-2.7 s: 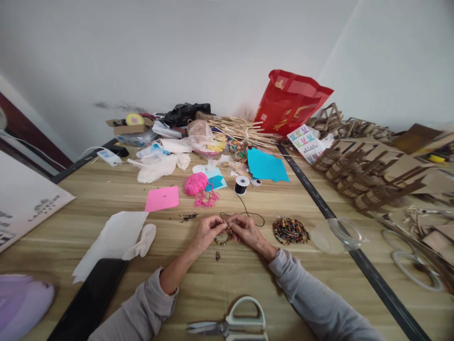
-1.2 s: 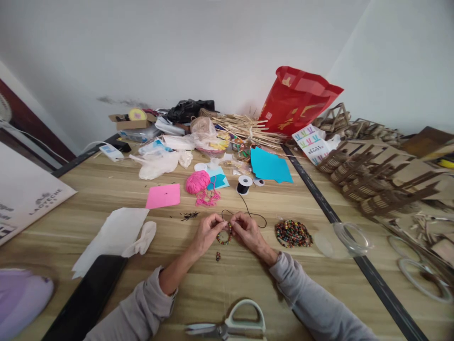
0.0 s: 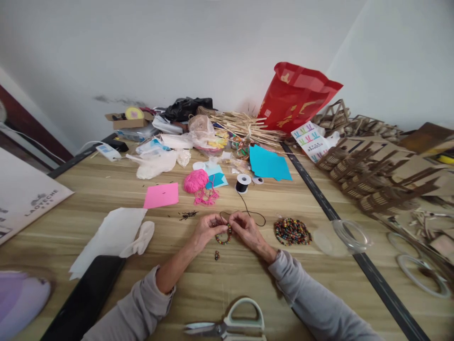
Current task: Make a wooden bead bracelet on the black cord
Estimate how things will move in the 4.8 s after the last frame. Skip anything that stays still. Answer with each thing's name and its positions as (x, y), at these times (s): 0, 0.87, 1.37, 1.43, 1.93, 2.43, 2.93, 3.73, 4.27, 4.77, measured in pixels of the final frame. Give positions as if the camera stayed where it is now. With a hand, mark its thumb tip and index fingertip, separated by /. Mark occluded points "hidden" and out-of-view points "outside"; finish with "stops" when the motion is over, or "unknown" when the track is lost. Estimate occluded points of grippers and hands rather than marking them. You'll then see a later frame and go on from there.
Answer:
left hand: (230, 229)/(226, 225) (228, 224)/(223, 226) (228, 224)/(224, 227) (228, 223)/(224, 227) (228, 225)/(223, 228) (229, 233)/(228, 236) (228, 229)/(229, 232) (228, 231)/(229, 238) (229, 234)/(232, 234) (230, 233)/(233, 232)
right hand: (229, 220)/(230, 225) (228, 222)/(227, 224) (228, 222)/(230, 226) (229, 222)/(230, 226) (231, 225)/(231, 228) (229, 236)/(224, 236) (230, 226)/(231, 232) (227, 228)/(231, 233) (229, 231)/(231, 229) (231, 230)/(230, 221)

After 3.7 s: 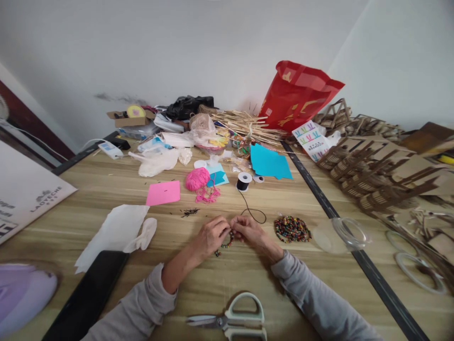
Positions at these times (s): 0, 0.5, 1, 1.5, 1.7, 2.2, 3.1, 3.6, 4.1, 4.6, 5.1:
right hand: (228, 225)/(232, 230) (230, 227)/(232, 226) (233, 227)/(231, 219) (231, 224)/(232, 217) (231, 222)/(231, 216) (230, 222)/(229, 222) (230, 224)/(230, 224) stops

